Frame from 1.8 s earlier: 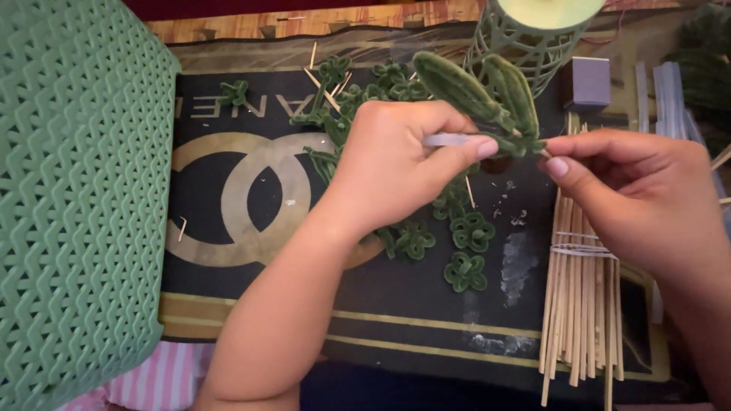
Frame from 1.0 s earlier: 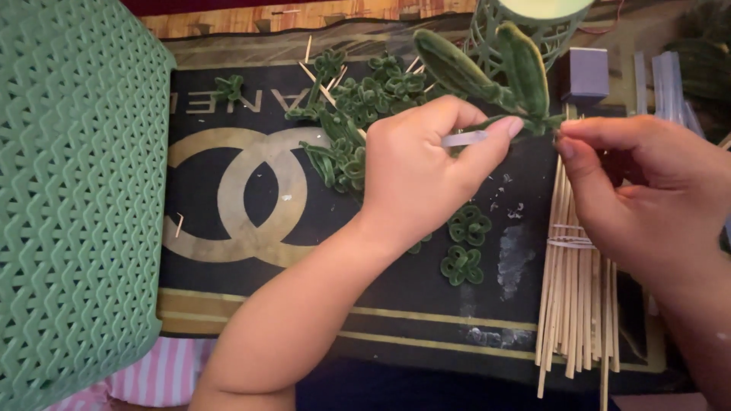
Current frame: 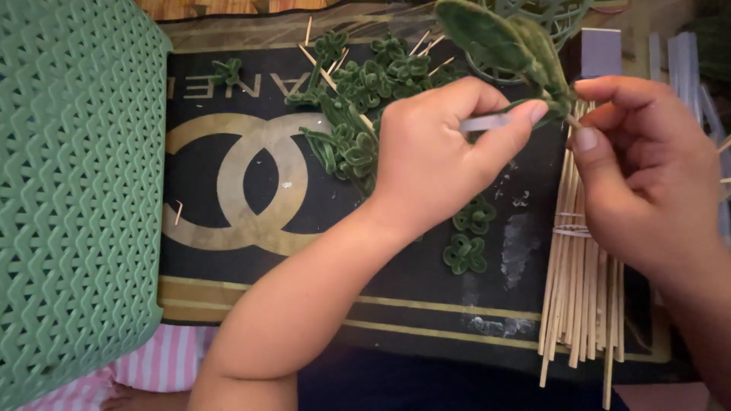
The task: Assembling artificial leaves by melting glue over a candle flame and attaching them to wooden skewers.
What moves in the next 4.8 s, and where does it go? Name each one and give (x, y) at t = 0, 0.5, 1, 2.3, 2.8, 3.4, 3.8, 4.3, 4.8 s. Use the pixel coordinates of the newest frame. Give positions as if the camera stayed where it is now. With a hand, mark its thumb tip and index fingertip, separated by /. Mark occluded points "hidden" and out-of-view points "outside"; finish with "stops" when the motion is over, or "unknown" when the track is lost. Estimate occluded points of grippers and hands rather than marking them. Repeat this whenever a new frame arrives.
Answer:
short translucent glue stick: (482, 122) (492, 125) (479, 140) (467, 127) (441, 95) outside outside outside outside
wooden skewer with green leaves: (563, 110) (571, 114) (577, 132) (574, 118) (570, 97) outside outside stops
left hand: (536, 112)/(500, 132) (545, 121)/(513, 142) (547, 144)/(512, 137) (530, 132)/(504, 137) (511, 115)/(492, 71) outside outside outside outside
right hand: (579, 131)/(583, 90) (576, 117)/(572, 102) (577, 133)/(576, 116) (574, 123)/(560, 110) (569, 132)/(564, 98) (661, 66)/(676, 5) (680, 57)/(691, 4) (682, 52)/(690, 11) (678, 56)/(686, 14)

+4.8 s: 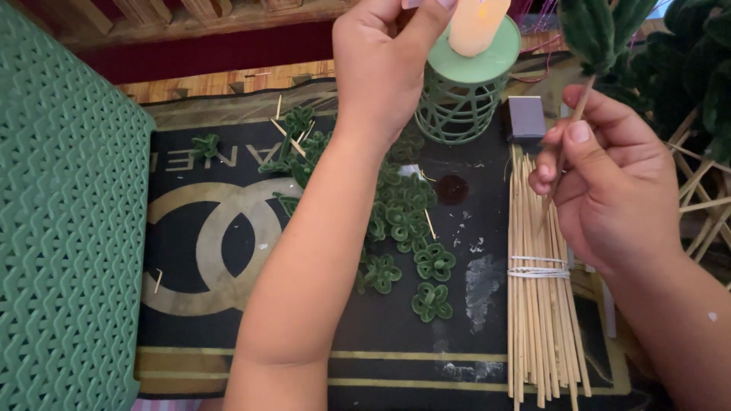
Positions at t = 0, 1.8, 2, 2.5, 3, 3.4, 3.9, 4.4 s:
short translucent glue stick: (416, 2) hidden hidden hidden hidden (566, 89) (588, 94) (586, 93)
wooden skewer with green leaves: (593, 75) (582, 79) (582, 78) (587, 75) (587, 63) (604, 53) stops
left hand: outside/(442, 23) outside/(433, 12) unknown
right hand: (569, 130)/(568, 99) (561, 130)/(559, 101) (562, 129)/(557, 101) (564, 126)/(561, 96) (580, 123)/(585, 113) (594, 115)/(599, 113) (586, 124)/(597, 113) (588, 127)/(594, 117)

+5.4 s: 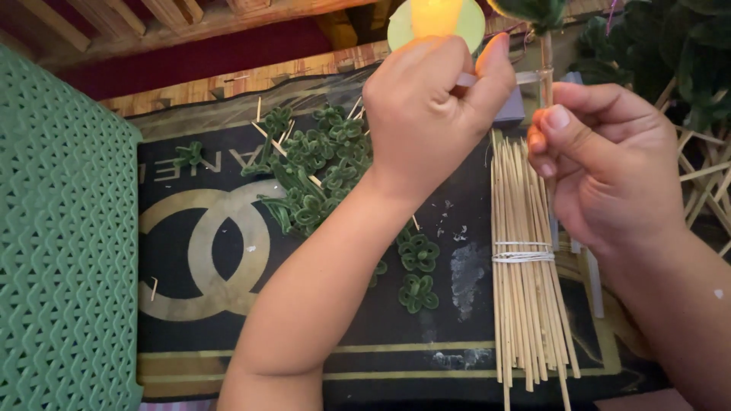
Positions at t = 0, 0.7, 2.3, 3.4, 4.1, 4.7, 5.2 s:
short translucent glue stick: (512, 79) (292, 34) (349, 228) (141, 196) (383, 260) (400, 276) (398, 258)
wooden skewer with green leaves: (546, 37) (594, 31) (559, 203) (431, 165) (421, 229) (437, 236) (421, 251)
green pipe-cleaner leaf piece: hidden hidden hidden (227, 120) (403, 242) (420, 247) (407, 252)
left hand: (497, 43)/(448, 103) (304, 21)/(322, 38) (309, 222)/(346, 233) (248, 176)/(227, 158) (368, 230)/(395, 234) (397, 221)/(390, 238) (374, 241)/(405, 239)
right hand: (546, 117)/(556, 100) (574, 106)/(579, 71) (583, 131)/(557, 131) (475, 190)/(461, 178) (454, 235)/(435, 233) (440, 258)/(445, 239) (443, 253)/(453, 242)

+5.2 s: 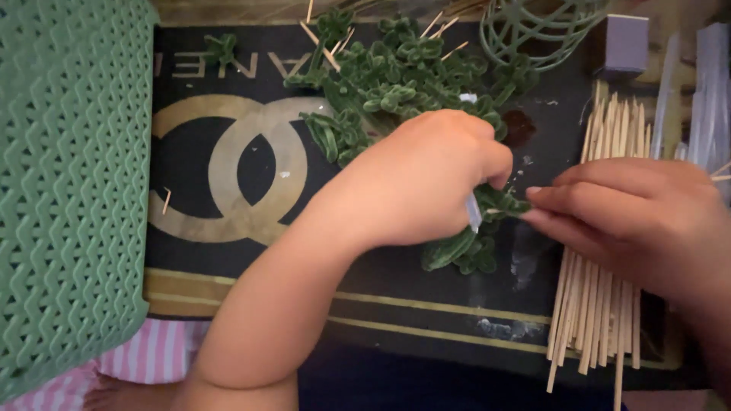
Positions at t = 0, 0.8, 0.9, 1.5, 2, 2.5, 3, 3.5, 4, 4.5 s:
short translucent glue stick: (473, 212) (491, 221) (493, 227) (490, 227) (490, 227) (494, 228) (407, 129) (457, 162) (438, 184) (442, 137)
wooden skewer with green leaves: (503, 209) (528, 193) (528, 192) (514, 196) (515, 199) (516, 202) (560, 126) (570, 119) (528, 187) (513, 198)
green pipe-cleaner leaf piece: (485, 208) (512, 192) (515, 194) (505, 199) (504, 199) (508, 204) (566, 106) (558, 103) (504, 177) (491, 184)
left hand: (448, 188)/(484, 192) (470, 186)/(490, 182) (467, 184)/(484, 184) (463, 177)/(480, 185) (465, 181)/(482, 184) (473, 189)/(493, 192) (444, 29)/(477, 1) (532, 107)/(529, 51) (501, 202)/(490, 174) (499, 162)/(478, 166)
right hand: (528, 216)/(544, 204) (522, 218)/(552, 197) (531, 210)/(545, 199) (531, 207)/(521, 188) (525, 225)/(523, 200) (522, 211)/(528, 204) (584, 146)/(600, 143) (592, 136)/(605, 130) (549, 185)/(559, 190) (531, 204)/(547, 204)

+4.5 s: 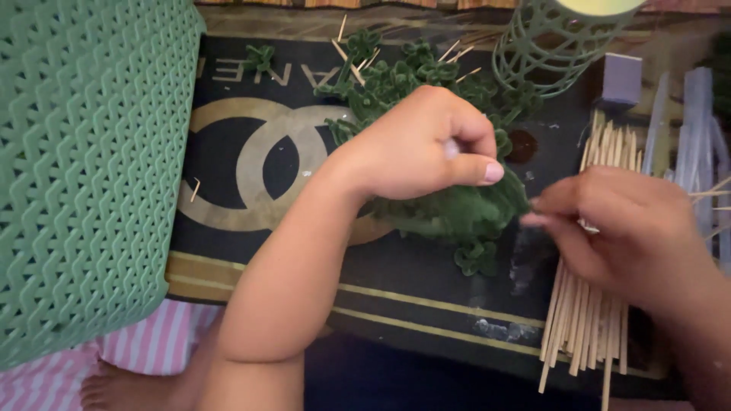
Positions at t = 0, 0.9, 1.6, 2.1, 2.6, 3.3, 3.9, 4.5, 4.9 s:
short translucent glue stick: (452, 148) (390, 54) outside outside outside outside outside stops
wooden skewer with green leaves: (512, 208) (709, 79) outside outside outside (727, 46) stops
green pipe-cleaner leaf piece: (493, 194) outside outside outside outside outside stops
left hand: (501, 173)/(482, 176) (378, 68)/(373, 28) outside outside outside outside outside stops
right hand: (528, 214)/(542, 214) (710, 105)/(720, 111) (730, 86)/outside (724, 79)/outside (712, 83)/(713, 51) (702, 87)/(705, 59) stops

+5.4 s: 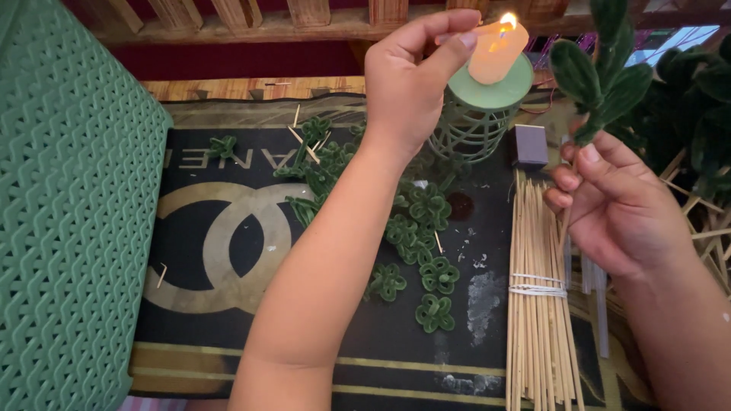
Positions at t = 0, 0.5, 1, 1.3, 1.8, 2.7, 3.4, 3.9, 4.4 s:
short translucent glue stick: (473, 33) (472, 33) (470, 33) (470, 35) (590, 89) (598, 130) (602, 133) (592, 139) (457, 173)
wooden skewer with green leaves: (591, 124) (590, 124) (593, 123) (598, 120) (613, 114) (607, 119) (610, 121) (616, 123) (652, 122)
green pipe-cleaner leaf piece: (626, 92) (625, 91) (627, 90) (646, 86) (666, 76) (638, 78) (635, 76) (629, 74) hidden
left hand: (469, 37)/(473, 18) (468, 38)/(472, 20) (466, 37)/(473, 19) (468, 38)/(472, 21) (561, 96)/(581, 77) (559, 141)/(587, 139) (604, 119)/(549, 125) (578, 121)/(526, 150) (377, 17)/(400, 89)
right hand: (581, 153)/(576, 133) (580, 152)/(580, 139) (582, 154)/(595, 144) (586, 154)/(606, 138) (601, 147)/(609, 139) (597, 152)/(603, 141) (599, 156)/(613, 143) (607, 159)/(622, 150) (643, 164)/(664, 155)

